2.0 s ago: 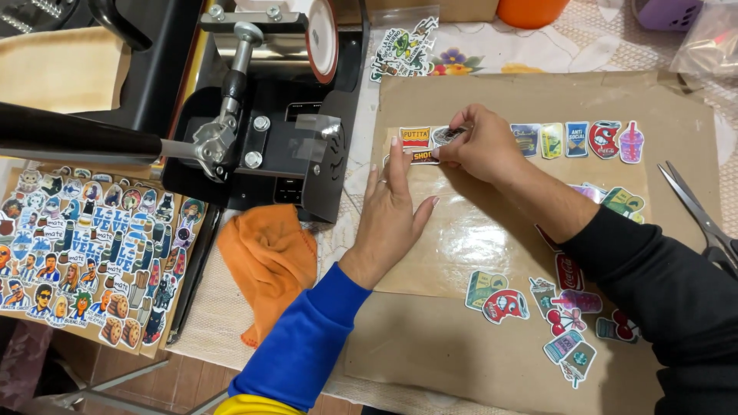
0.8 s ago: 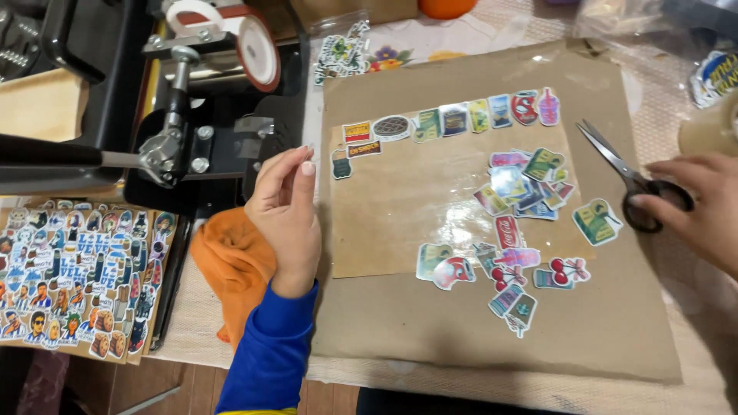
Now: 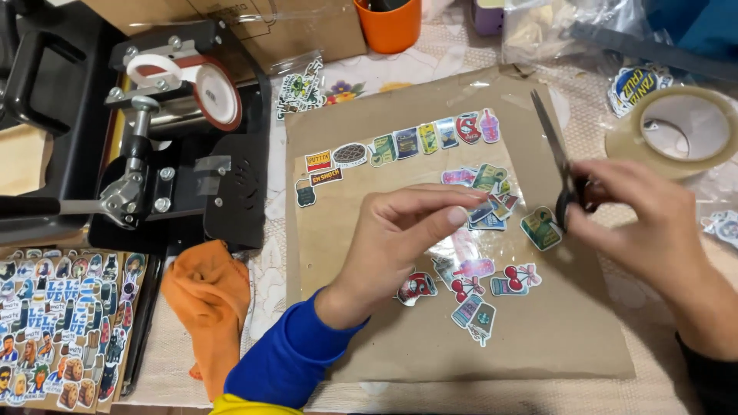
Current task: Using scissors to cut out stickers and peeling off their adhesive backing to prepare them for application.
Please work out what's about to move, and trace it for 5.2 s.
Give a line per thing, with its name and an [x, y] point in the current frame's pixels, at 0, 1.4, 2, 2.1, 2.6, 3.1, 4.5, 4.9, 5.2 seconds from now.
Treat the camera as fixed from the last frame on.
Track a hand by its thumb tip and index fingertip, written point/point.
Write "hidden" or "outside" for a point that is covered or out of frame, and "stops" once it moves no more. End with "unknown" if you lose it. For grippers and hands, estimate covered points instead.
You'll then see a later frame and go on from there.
black-handled scissors: [565, 173] [524, 247] [532, 281] [533, 283] [573, 167] [571, 174] stops
yellow and maroon Chotita sticker: [444, 211] [444, 211] [444, 211] [444, 211] [444, 211] [444, 214] [464, 189] [461, 234] [480, 227]
small clear tape piece: [475, 205] [482, 203] [465, 133] [468, 136] [326, 126] [113, 111] [191, 120] hidden hidden
left hand: [465, 216]/[477, 204] [476, 204]/[489, 198] [459, 202]/[454, 136] [468, 212]/[461, 139] [389, 158]/[358, 97] [206, 181]/[104, 107] [264, 196]/[162, 115] [360, 246]/[375, 182] [425, 268]/[466, 231]
right hand: [572, 213]/[573, 174] [503, 282]/[514, 245] [542, 330]/[511, 295] [553, 332]/[514, 302] [568, 211]/[582, 158] [455, 222]/[476, 203] [470, 188]/[467, 182] [525, 272]/[494, 251] [518, 253]/[495, 253]

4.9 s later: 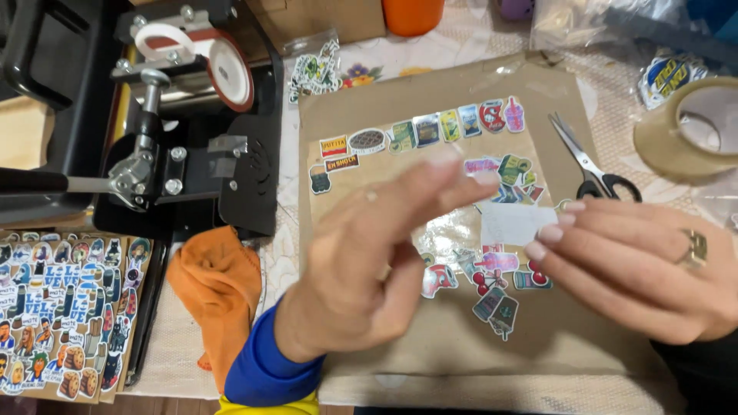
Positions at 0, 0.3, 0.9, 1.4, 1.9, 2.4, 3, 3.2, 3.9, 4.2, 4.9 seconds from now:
yellow and maroon Chotita sticker: [517, 224] [586, 220] [583, 214] [518, 215] [347, 176] [338, 176] [343, 175] [344, 178] [351, 178] stops
left hand: [399, 235]/[434, 165] [478, 259]/[531, 220] [546, 281]/[565, 268] [457, 222]/[342, 135] [336, 207]/[296, 156] [351, 216]/[321, 168] [349, 216]/[328, 167] [348, 214]/[314, 166] [351, 212]/[308, 162] [351, 213]/[302, 163] [351, 217]/[314, 163]
right hand: [570, 266]/[538, 244] [563, 246]/[541, 246] [570, 282]/[554, 266] [564, 279]/[543, 249] [365, 173]/[372, 147] [355, 179]/[366, 154] [354, 176]/[357, 148] [355, 178]/[357, 148] [361, 164]/[357, 153] [352, 164]/[358, 157] [349, 159]/[355, 163]

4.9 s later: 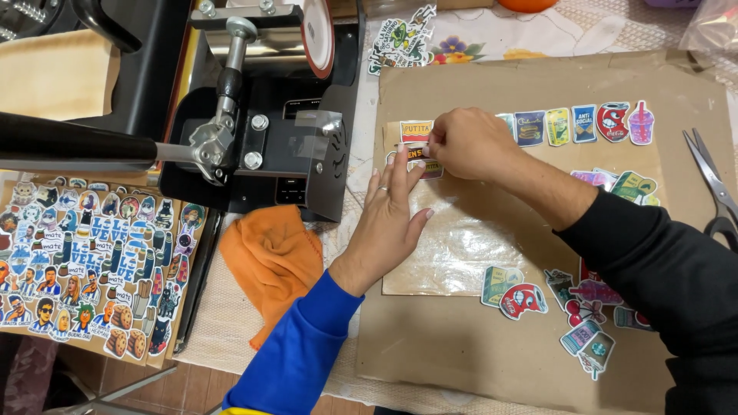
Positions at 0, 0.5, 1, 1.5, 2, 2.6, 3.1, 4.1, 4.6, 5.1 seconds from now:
left hand: [428, 213]/[400, 148] [427, 214]/[390, 143] [428, 215]/[392, 144] [427, 215]/[391, 144] [434, 213]/[400, 145] [459, 213]/[417, 139] [452, 207]/[427, 140] [463, 223]/[430, 141] [465, 226]/[430, 142] [447, 210]/[386, 135]
right hand: [435, 147]/[438, 152] [434, 148]/[435, 154] [440, 144]/[440, 144] [437, 148]/[438, 142] [435, 147]/[439, 139] [459, 137]/[458, 132] [460, 154]/[455, 133] [454, 148]/[452, 133] [456, 148]/[451, 133] [455, 166]/[444, 161]

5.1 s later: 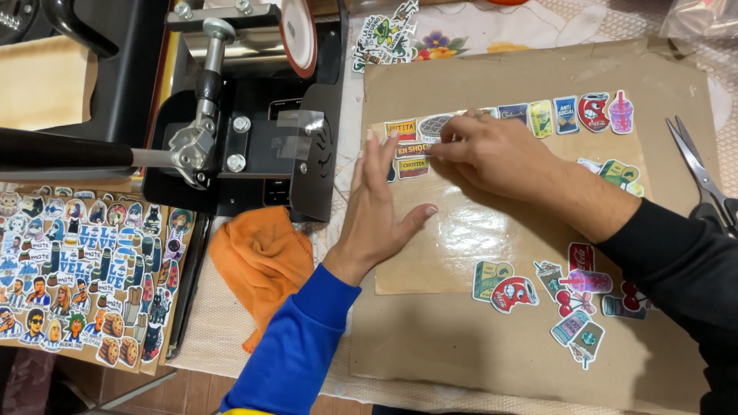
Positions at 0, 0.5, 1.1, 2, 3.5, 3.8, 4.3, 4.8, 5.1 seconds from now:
blue Obvio sticker: hidden hidden [582, 197] [582, 197] [556, 293] [562, 303] [560, 332] [562, 333] [556, 326]
left hand: [434, 207]/[371, 133] [408, 204]/[386, 145] [550, 295]/[570, 278] [519, 252]/[527, 216] [544, 319]/[547, 308] [543, 320]/[543, 312] [536, 315]/[539, 323] [542, 322]/[560, 318] [523, 299]/[550, 305]
right hand: [442, 162]/[431, 157] [438, 184]/[429, 175] [593, 300]/[607, 281] [661, 274]/[657, 256] [595, 321]/[585, 308] [585, 298]/[585, 303] [584, 295]/[572, 320] [574, 292]/[571, 315] [578, 309]/[569, 308]

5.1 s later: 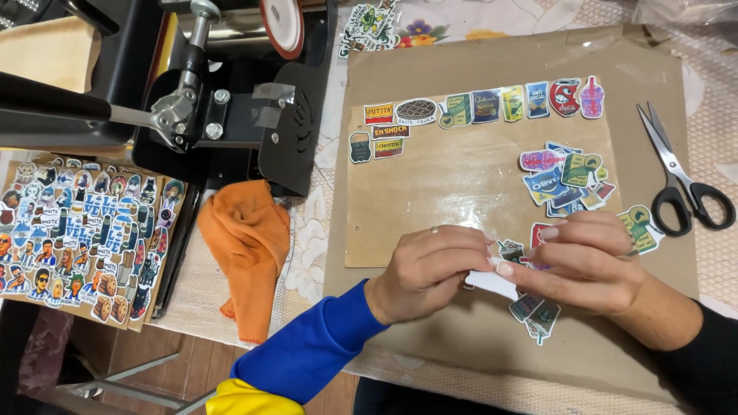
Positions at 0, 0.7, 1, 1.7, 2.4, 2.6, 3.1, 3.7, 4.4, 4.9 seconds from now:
blue Obvio sticker: [492, 280] [432, 136] [432, 142] [366, 179] stops
clear tape strip: hidden [272, 115] [272, 115] [272, 115] [272, 115] [272, 115] hidden hidden [278, 118] [466, 192]
left hand: [466, 257]/[489, 261] [383, 164]/[369, 133] [373, 173]/[369, 137] [359, 217]/[339, 172] [362, 217]/[362, 181] [384, 217]/[370, 183] [405, 213]/[374, 171] [381, 190]/[375, 184] [363, 187]/[359, 185] [375, 197]/[375, 193]
right hand: [517, 267]/[508, 265] [456, 135]/[454, 151] [453, 139]/[452, 150] [381, 180]/[384, 192] [390, 180]/[394, 191] [389, 176]/[393, 188] [569, 109]/[561, 107] [323, 132]/[329, 144] [281, 121]/[289, 126] [477, 196]/[471, 203]

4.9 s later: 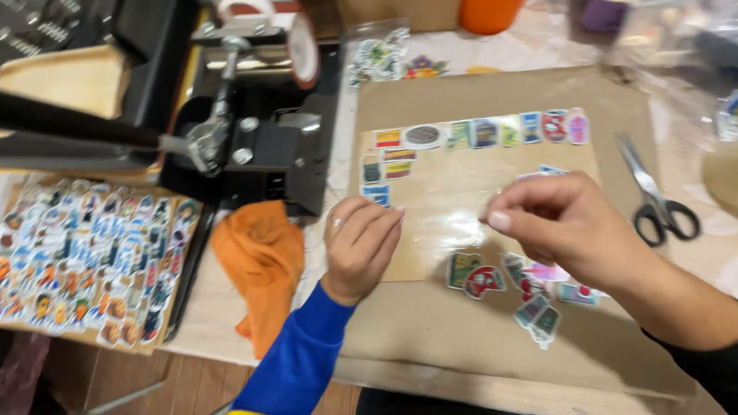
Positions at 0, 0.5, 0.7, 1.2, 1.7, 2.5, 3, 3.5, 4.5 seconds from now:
clear tape strip: [484, 214] [611, 258] [606, 266] [600, 270] [591, 249] [616, 238] [604, 239] [601, 234] [606, 224]
left hand: [399, 219]/[400, 215] [594, 253]/[596, 277] [577, 261]/[586, 276] [586, 261]/[591, 274] [579, 258]/[583, 281] [581, 241]/[578, 179] [574, 239]/[587, 223] [562, 237]/[578, 220] [581, 230]/[582, 220]
right hand: [494, 218]/[488, 224] [646, 250]/[624, 253] [631, 249]/[612, 256] [656, 202]/[628, 194] [602, 251]/[589, 238] [636, 251]/[640, 228] [638, 250]/[626, 239] [666, 246]/[624, 231] [629, 229]/[631, 217]

